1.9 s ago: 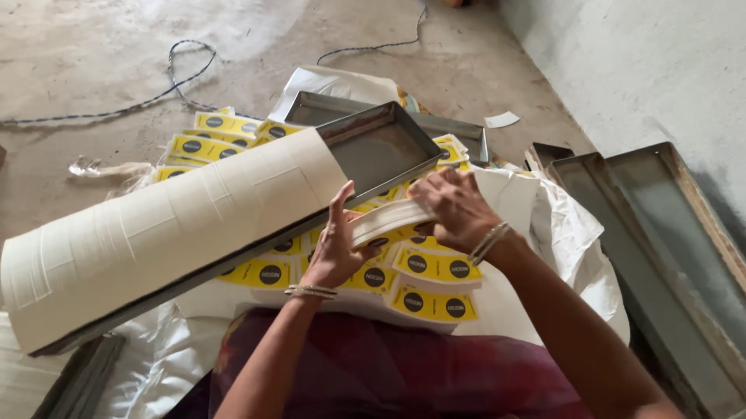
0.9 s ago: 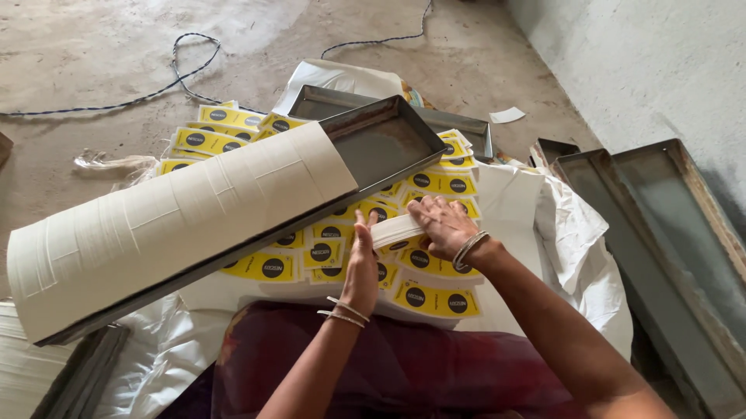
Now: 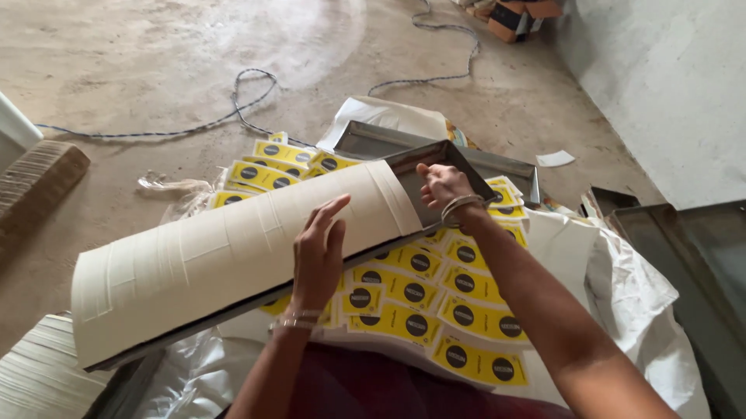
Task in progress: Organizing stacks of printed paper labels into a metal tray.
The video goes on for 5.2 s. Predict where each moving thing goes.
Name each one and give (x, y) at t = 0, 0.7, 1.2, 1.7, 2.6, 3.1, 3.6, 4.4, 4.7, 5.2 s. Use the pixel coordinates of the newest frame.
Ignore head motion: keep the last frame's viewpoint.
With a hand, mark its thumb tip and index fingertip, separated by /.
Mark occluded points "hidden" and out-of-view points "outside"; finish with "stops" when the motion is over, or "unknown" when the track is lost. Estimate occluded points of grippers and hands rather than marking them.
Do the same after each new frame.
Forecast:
left hand: (344, 221)/(346, 198) (383, 240)/(398, 211) (380, 248)/(402, 218) (400, 241)/(402, 209) (368, 167)/(364, 165) (349, 162)/(360, 152) (379, 189)/(380, 175) (397, 216)/(396, 187) (410, 229)/(415, 193) (429, 295)/(443, 276)
right hand: (423, 170)/(416, 174) (404, 245)/(410, 191) (418, 232)/(413, 191) (428, 201)/(418, 184) (412, 244)/(407, 188) (406, 246)/(411, 187) (418, 239)/(420, 186) (414, 238)/(411, 195) (410, 232)/(408, 200) (554, 278)/(552, 272)

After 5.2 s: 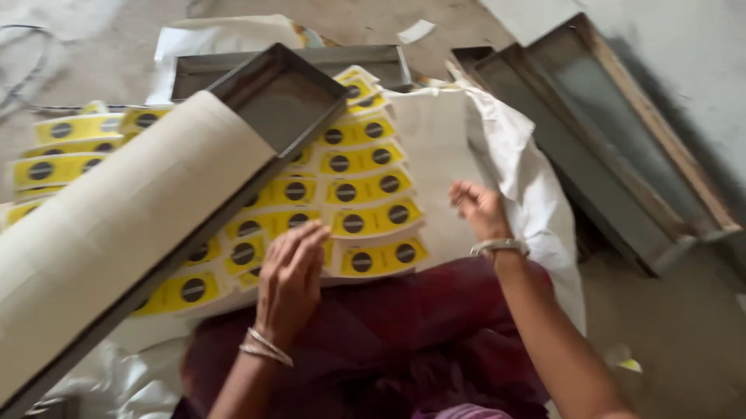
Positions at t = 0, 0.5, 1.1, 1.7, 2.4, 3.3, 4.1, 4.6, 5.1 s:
stack of yellow paper labels: (375, 219) (398, 231) (419, 216) (424, 256) (470, 226) stops
left hand: (322, 252)/(328, 228) (368, 206)/(377, 192) (429, 201)/(432, 201) (420, 219)/(426, 201) (397, 248)/(413, 207) (403, 243)/(413, 216) (436, 213)/(436, 212) (442, 220)/(437, 211) (461, 221)/(466, 207)
right hand: (450, 188)/(449, 182) (422, 236)/(436, 224) (396, 234)/(411, 219) (453, 249)/(452, 242) (467, 241)/(474, 237) (437, 236)/(444, 236) (410, 253)/(425, 250) (419, 247)/(428, 237) (544, 286)/(537, 282)

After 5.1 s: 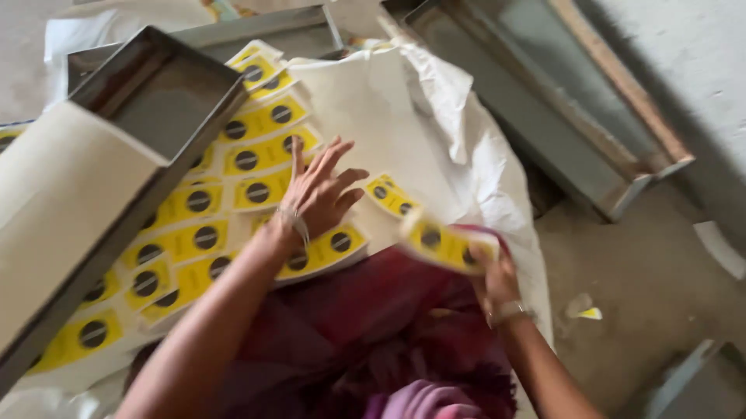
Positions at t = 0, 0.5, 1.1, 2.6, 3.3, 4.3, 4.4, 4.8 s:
stack of yellow paper labels: (393, 199) (399, 199) (409, 197) (208, 220) (239, 161) (234, 172) (230, 175) (256, 163)
left hand: (363, 202)/(367, 184) (403, 206)/(389, 212) (403, 200)/(405, 200) (85, 325)/(105, 282) (234, 184)/(186, 150) (233, 200)/(117, 138) (230, 199)/(127, 141) (244, 200)/(205, 155)
right hand: (473, 249)/(468, 245) (427, 202)/(432, 203) (405, 200)/(409, 205) (223, 216)/(186, 197) (304, 174)/(238, 136) (264, 194)/(249, 128) (262, 198)/(246, 132) (300, 172)/(270, 124)

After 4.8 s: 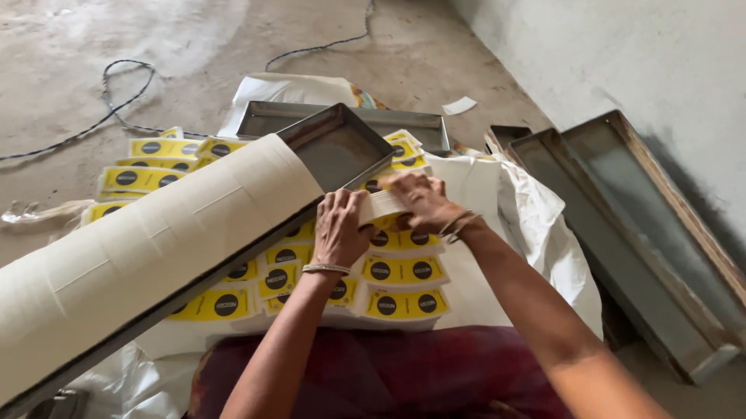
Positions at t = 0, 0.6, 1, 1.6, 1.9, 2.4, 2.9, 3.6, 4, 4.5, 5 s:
stack of yellow paper labels: (382, 206) (386, 209) (378, 204) (386, 213) (358, 155) (329, 164) (326, 145) stops
left hand: (372, 230)/(362, 189) (371, 237)/(362, 198) (376, 234)/(354, 199) (372, 240)/(345, 196) (313, 206)/(275, 172) (293, 193)/(301, 171) (319, 210)/(325, 179) (318, 212)/(325, 182) (325, 215)/(340, 186) (360, 296)/(357, 249) outside
right hand: (407, 223)/(397, 180) (444, 177)/(426, 164) (395, 215)/(382, 177) (417, 229)/(409, 201) (372, 190)/(378, 158) (345, 159)/(339, 169) (331, 209)/(333, 156) (342, 203)/(333, 156) (354, 193)/(345, 161) (480, 241)/(481, 235) (515, 321)/(509, 319)

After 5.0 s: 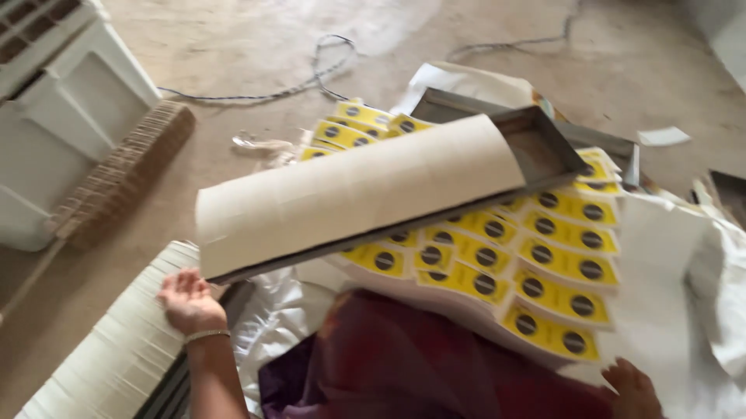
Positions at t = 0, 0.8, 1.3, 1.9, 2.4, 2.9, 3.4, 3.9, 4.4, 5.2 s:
long metal tray filled with labels: (379, 192) hidden hidden (355, 186) stops
stack of yellow paper labels: (559, 298) (559, 298) (559, 298) (535, 252) (535, 267) (533, 300) (593, 284) (586, 298) stops
right hand: (627, 363)/(619, 359) (600, 303)/(577, 291) (607, 291)/(591, 281) (561, 271)/(564, 267) (535, 262)/(536, 260) (541, 313)/(549, 310) (604, 291)/(608, 293) (541, 328)/(571, 297) (550, 313)/(562, 283) (534, 292)/(530, 293)

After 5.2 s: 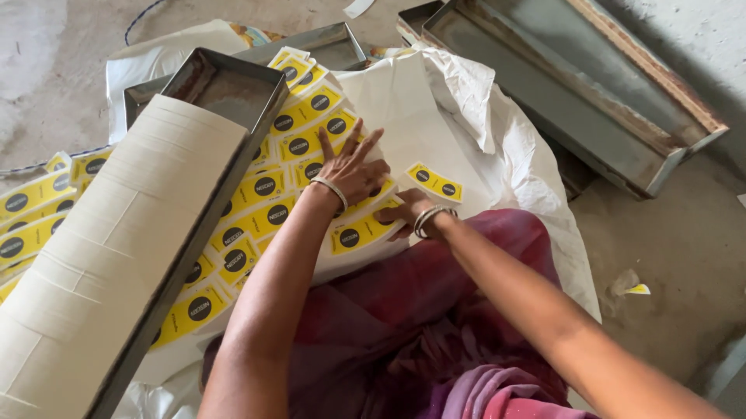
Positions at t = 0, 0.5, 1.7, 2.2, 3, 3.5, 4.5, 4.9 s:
stack of yellow paper labels: (435, 183) (435, 183) (435, 183) (435, 183) (435, 183) (435, 183) (445, 177) (491, 102)
left hand: (381, 179)/(384, 174) (383, 173)/(390, 174) (384, 141)/(390, 97) (380, 152)/(390, 130) (384, 156)/(397, 138) (430, 154)/(450, 132) (460, 177)/(452, 187) (503, 143)/(456, 111)
right hand: (375, 217)/(377, 217) (381, 320)/(390, 304) (384, 192)/(399, 177) (387, 164)/(383, 179) (368, 219)/(385, 217) (491, 148)/(486, 158) (444, 166)/(443, 182) (507, 117)/(478, 97)

